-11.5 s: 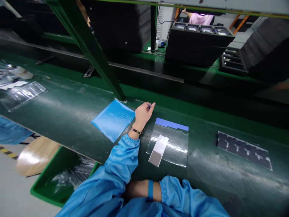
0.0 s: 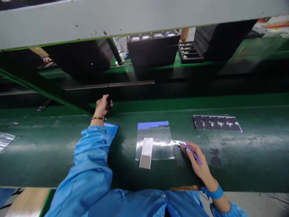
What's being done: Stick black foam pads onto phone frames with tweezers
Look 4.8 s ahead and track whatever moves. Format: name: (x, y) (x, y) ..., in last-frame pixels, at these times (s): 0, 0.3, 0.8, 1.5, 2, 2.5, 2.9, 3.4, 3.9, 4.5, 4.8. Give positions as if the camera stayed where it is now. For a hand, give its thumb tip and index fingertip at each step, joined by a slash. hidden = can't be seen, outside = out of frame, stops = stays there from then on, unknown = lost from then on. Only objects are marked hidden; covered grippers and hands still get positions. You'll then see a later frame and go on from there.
blue-purple tweezers: (193, 153) (196, 146) (182, 128) (163, 126) (176, 138) (177, 139) (176, 139) (193, 140) (246, 164) (240, 155) (194, 144)
black and silver phone frame: (109, 105) (135, 131) (164, 150) (164, 152) (164, 152) (164, 152) (164, 152) (164, 151) (163, 148) (163, 148) (164, 151)
black foam pad: (216, 157) (216, 157) (216, 157) (216, 157) (216, 157) (216, 157) (216, 157) (216, 157) (216, 157) (216, 148) (175, 143)
left hand: (108, 98)/(114, 101) (138, 126)/(138, 126) (167, 145)/(166, 137) (162, 146)/(161, 137) (162, 145)/(164, 141) (162, 145)/(163, 142) (162, 145)/(165, 144) (162, 146)/(164, 145) (207, 173)/(206, 165) (206, 169)/(204, 157) (167, 141)/(167, 136)
right hand: (191, 153)/(189, 146) (195, 146)/(195, 142) (181, 129)/(180, 127) (163, 126)/(169, 127) (173, 138)/(180, 140) (173, 139)/(181, 141) (173, 139)/(180, 141) (189, 139)/(197, 142) (245, 161)/(254, 169) (237, 153)/(246, 160) (192, 143)/(201, 147)

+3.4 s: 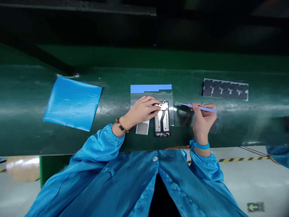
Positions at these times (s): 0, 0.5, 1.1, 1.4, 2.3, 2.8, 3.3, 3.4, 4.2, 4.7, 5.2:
blue-purple tweezers: (200, 108) (241, 130) (243, 124) (199, 112) (187, 102) (190, 111) (184, 115) (183, 115) (183, 114) (192, 112) (175, 124)
black foam pad: (215, 126) (215, 126) (220, 117) (176, 111) (172, 112) (169, 112) (164, 112) stops
left hand: (161, 114)/(163, 112) (204, 139)/(204, 132) (204, 135)/(204, 125) (167, 108)/(168, 102) (166, 114)/(169, 104) (164, 113)/(169, 104) (162, 112)/(167, 105) (162, 112)/(167, 106) (162, 112)/(167, 106) (162, 113)/(169, 109) (152, 135)/(153, 125)
right hand: (197, 107)/(204, 110) (243, 129)/(246, 134) (242, 122)/(246, 128) (198, 112)/(206, 116) (185, 106)/(192, 104) (188, 111)/(198, 115) (182, 114)/(189, 118) (182, 114)/(189, 118) (181, 113)/(189, 117) (194, 112)/(198, 116) (172, 124)/(176, 125)

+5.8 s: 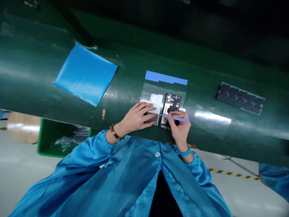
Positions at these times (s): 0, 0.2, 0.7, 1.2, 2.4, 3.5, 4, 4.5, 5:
blue-purple tweezers: (175, 118) (176, 118) (182, 130) (195, 128) (214, 120) (215, 115) (220, 116) (218, 115) (220, 118)
black and silver phone frame: (170, 112) (170, 112) (170, 111) (169, 111) (177, 36) stops
black and silver phone frame: (31, 4) (31, 4) (31, 4) (31, 4) (31, 4) hidden hidden hidden (133, 33)
left hand: (157, 124)/(158, 119) (156, 124)/(158, 119) (161, 133)/(163, 133) (164, 132)/(165, 132) (168, 25)/(165, 16) unknown
right hand: (172, 118)/(177, 121) (174, 117)/(180, 121) (178, 129)/(184, 133) (192, 127)/(196, 128) (210, 118)/(210, 115) (214, 117)/(213, 113) (220, 116)/(216, 112) (218, 116)/(214, 113) (223, 120)/(225, 116)

